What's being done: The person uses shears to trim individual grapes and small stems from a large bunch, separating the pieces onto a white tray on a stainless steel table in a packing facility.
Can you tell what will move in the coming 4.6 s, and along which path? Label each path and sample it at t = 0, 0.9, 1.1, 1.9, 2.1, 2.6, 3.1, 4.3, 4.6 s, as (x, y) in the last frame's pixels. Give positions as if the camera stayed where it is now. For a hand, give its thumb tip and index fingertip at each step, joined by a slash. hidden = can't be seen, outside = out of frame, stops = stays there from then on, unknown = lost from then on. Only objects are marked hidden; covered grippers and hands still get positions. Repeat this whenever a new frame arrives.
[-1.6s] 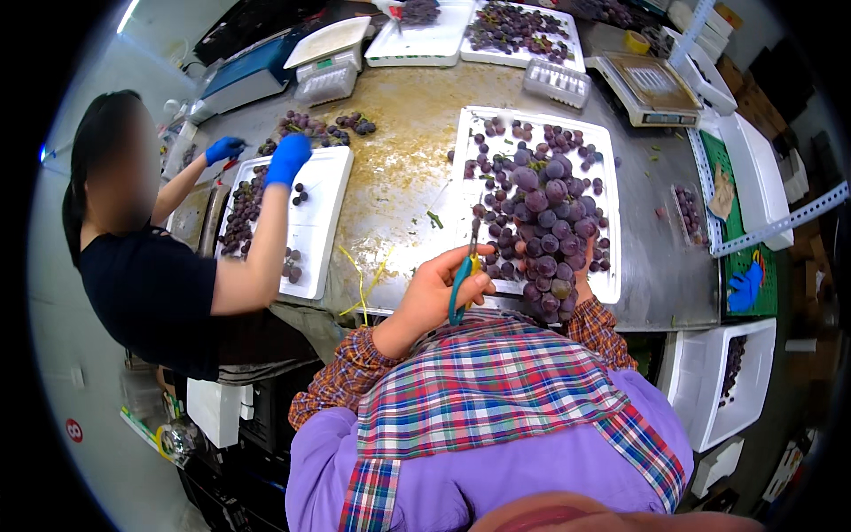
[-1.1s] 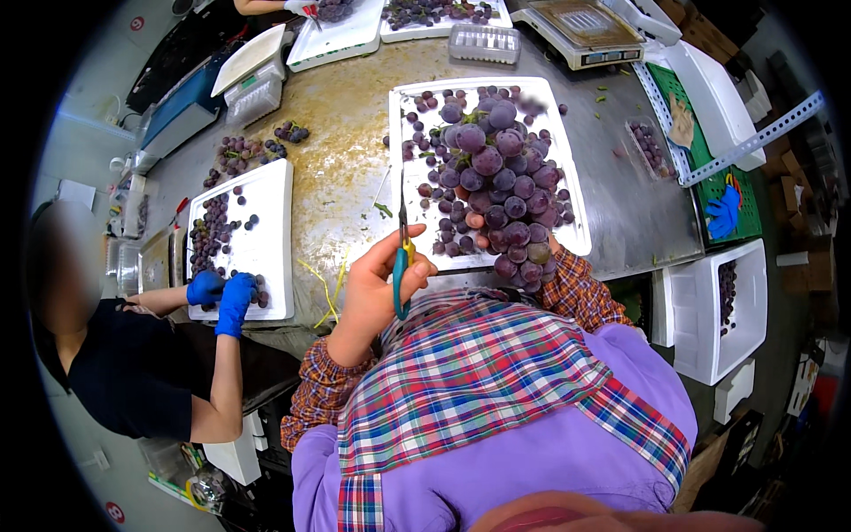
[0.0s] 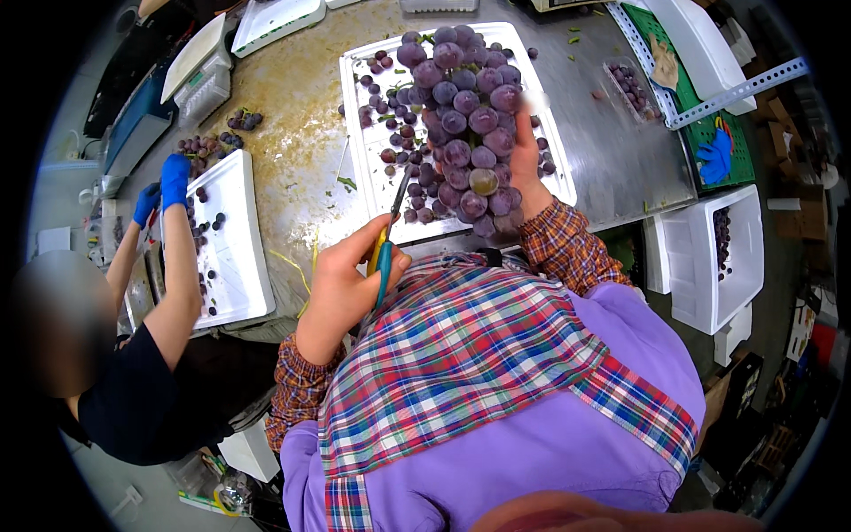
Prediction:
teal and yellow shears: (386, 243) (389, 189) (382, 189) (387, 206) (384, 204) (373, 201) (360, 191) (338, 179) (342, 180)
large long purple grape bunch: (468, 126) (466, 95) (476, 97) (505, 81) (498, 90) (488, 106) (496, 130) (482, 138) (448, 146)
left hand: (404, 263)/(389, 219) (429, 209)/(402, 163) (426, 207)/(398, 162) (423, 226)/(400, 175) (420, 226)/(397, 173) (414, 223)/(387, 171) (399, 209)/(376, 161) (369, 182)/(351, 145) (372, 183)/(349, 148)
right hand: (527, 101)/(452, 98) (545, 72)/(470, 50) (551, 70)/(477, 50) (545, 55)/(452, 42) (534, 58)/(437, 52) (522, 81)/(428, 93) (518, 100)/(443, 126) (536, 115)/(464, 109) (514, 131)/(443, 120)

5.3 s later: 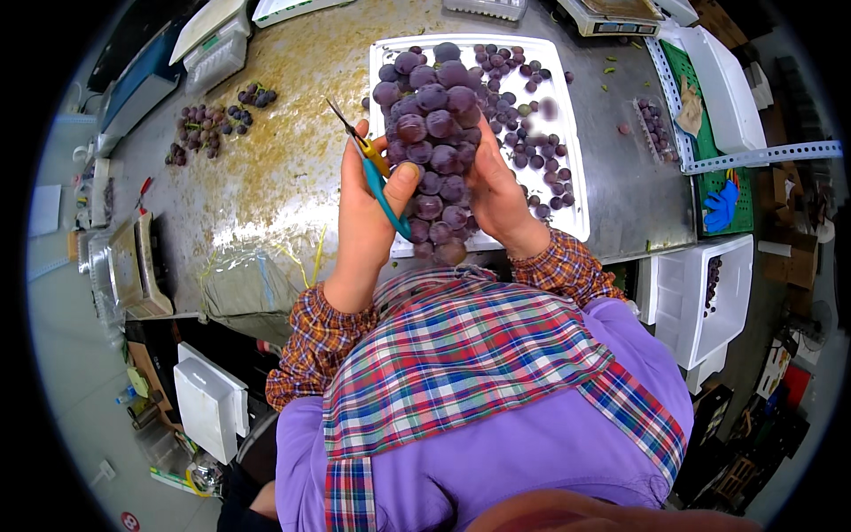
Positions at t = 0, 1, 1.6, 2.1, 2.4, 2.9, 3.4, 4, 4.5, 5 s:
teal and yellow shears: (372, 165) (312, 203) (304, 204) (298, 162) (283, 148) (277, 159) (274, 160) (267, 171) (278, 236) (397, 241)
large long purple grape bunch: (431, 146) (367, 159) (356, 163) (331, 143) (314, 138) (312, 151) (314, 152) (319, 141) stops
left hand: (410, 165)/(367, 125) (301, 177)/(369, 145) (307, 201)/(337, 143) (319, 152)/(294, 132) (300, 137)/(285, 123) (291, 151)/(281, 134) (288, 156)/(281, 137) (277, 163)/(268, 152) (291, 221)/(267, 211) (412, 245)/(400, 225)
right hand: (487, 139)/(459, 103) (442, 217)/(440, 121) (399, 211)/(404, 132) (346, 121)/(325, 125) (318, 118)/(308, 125) (309, 139)/(307, 135) (311, 148)/(315, 144) (331, 152)/(347, 140) (386, 198)/(378, 194) (457, 220)/(444, 216)

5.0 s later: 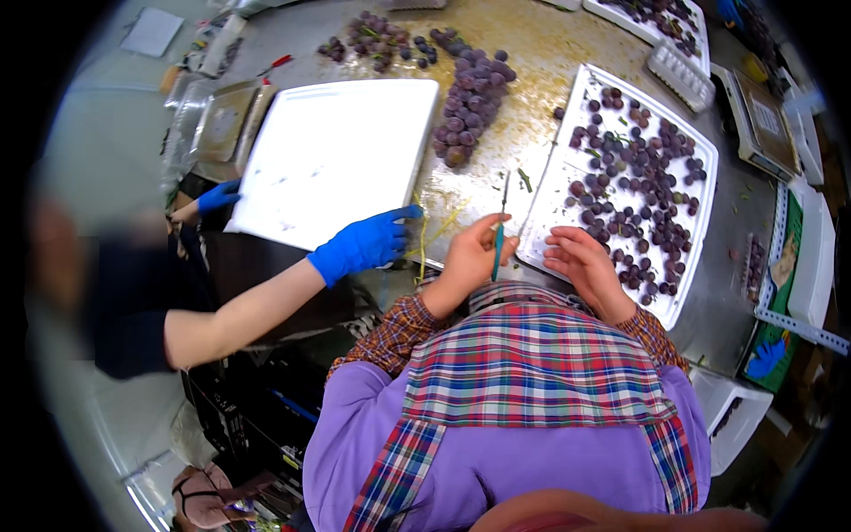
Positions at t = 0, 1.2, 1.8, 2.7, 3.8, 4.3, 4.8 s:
teal and yellow shears: (500, 233) (465, 209) (494, 252) (566, 306) (556, 305) (551, 300) (546, 291)
white paper slip: hidden hidden (574, 383) (574, 383) (555, 361) stops
left hand: (514, 244)/(507, 219) (473, 215)/(475, 198) (495, 266)/(505, 249) (561, 321)/(569, 306) (553, 318)/(559, 303) (549, 314)/(555, 299) (543, 306)/(548, 291)
right hand: (563, 242)/(551, 232) (574, 284)/(569, 279) (512, 355)/(512, 354) (546, 387)/(530, 392) (551, 358)/(551, 356) (551, 370)/(550, 366) (539, 352)/(540, 355)

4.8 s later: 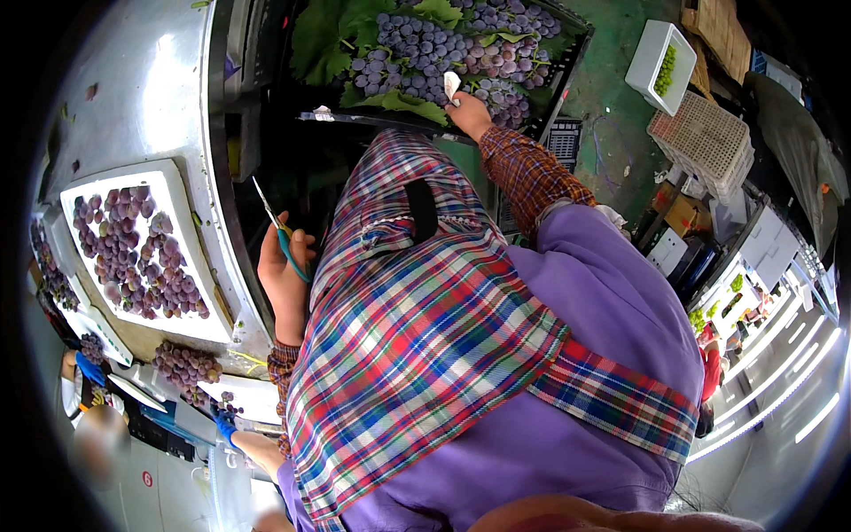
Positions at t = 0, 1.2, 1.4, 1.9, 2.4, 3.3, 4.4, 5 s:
teal and yellow shears: (281, 231) (277, 219) (274, 224) (279, 227) (305, 212) (303, 178) (314, 165) (304, 181)
dark purple grape bunch with green stem: (503, 102) (503, 102) (503, 102) (503, 102) (503, 102) hidden hidden (439, 124)
white paper slip: (452, 86) (409, 95) stops
left hand: (299, 231)/(286, 214) (297, 221)/(282, 204) (294, 225)/(280, 209) (298, 229)/(284, 213) (321, 217)/(302, 201) (321, 182)/(307, 169) (332, 169)/(328, 155) (316, 188)/(309, 166)
right hand: (442, 108)/(451, 99) (481, 93)/(481, 93) (470, 92)/(469, 89) (472, 105)/(475, 105) (503, 109)/(501, 106) (494, 81)/(495, 78) (532, 103)/(532, 99) (503, 101)/(496, 91)

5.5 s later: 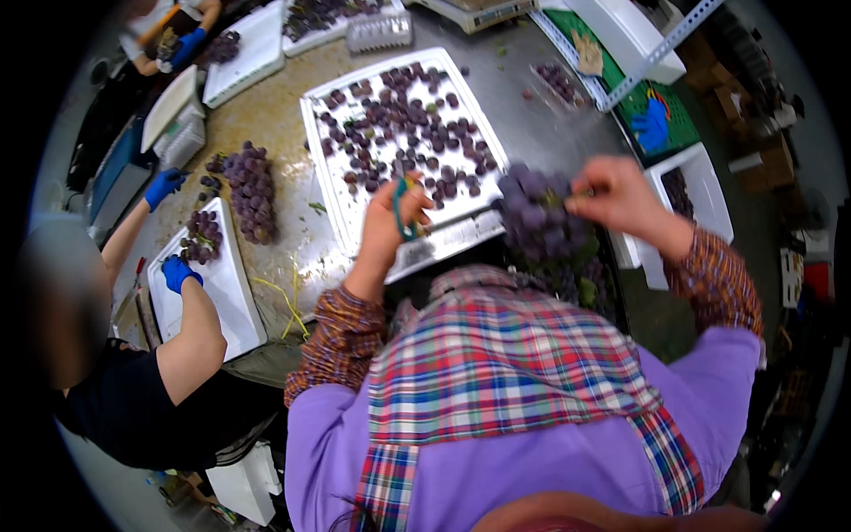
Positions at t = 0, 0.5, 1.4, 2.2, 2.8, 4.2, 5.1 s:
teal and yellow shears: (400, 202) (319, 190) (323, 252) (322, 251) (319, 257) (371, 161) (387, 153)
dark purple grape bunch with green stem: (541, 213) (414, 121) (460, 154) (455, 149) (452, 125) (438, 106) (451, 112)
left hand: (419, 190)/(420, 178) (332, 193)/(333, 177) (332, 254)/(326, 244) (329, 255)/(323, 245) (328, 259)/(322, 248) (353, 190)/(356, 143) (363, 174)/(365, 149)
right hand: (571, 209)/(576, 196) (438, 96)/(447, 84) (499, 123)/(514, 116) (487, 130)/(499, 118) (477, 99)/(487, 95) (443, 53)/(463, 56) (450, 69)/(466, 73)

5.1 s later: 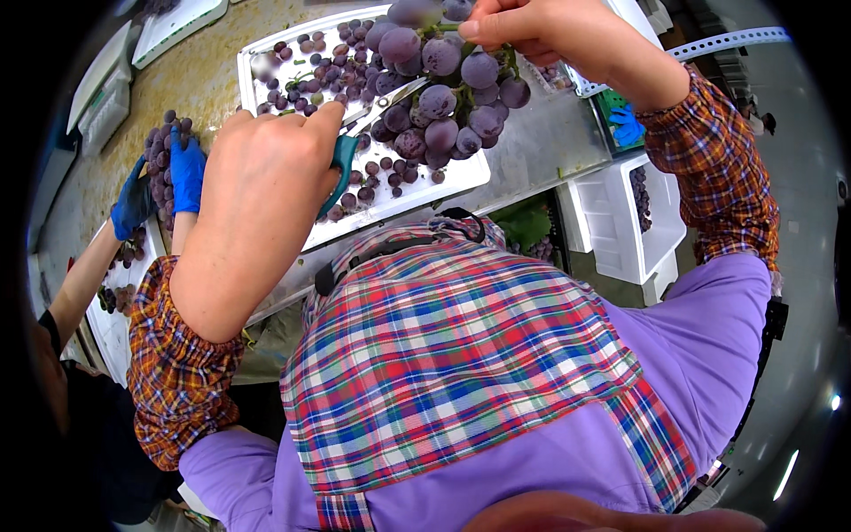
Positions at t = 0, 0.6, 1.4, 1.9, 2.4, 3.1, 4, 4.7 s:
teal and yellow shears: (354, 136) (352, 200) (305, 157) (303, 155) (290, 153) (289, 167) (288, 143) (319, 208)
dark purple grape bunch with green stem: (445, 86) (429, 86) (390, 114) (390, 113) (397, 109) (392, 111) (398, 116) (405, 133)
left hand: (318, 163)/(323, 129) (340, 223)/(353, 172) (301, 198)/(319, 163) (293, 199)/(317, 160) (276, 180)/(283, 131) (272, 194)/(280, 142) (259, 177)/(267, 130) (305, 250)/(316, 225)
right hand: (462, 31)/(481, 41) (437, 51)/(451, 64) (376, 84)/(404, 96) (384, 79)/(409, 91) (406, 86)/(406, 84) (410, 96)/(410, 86) (412, 95)/(414, 88) (456, 108)/(438, 100)

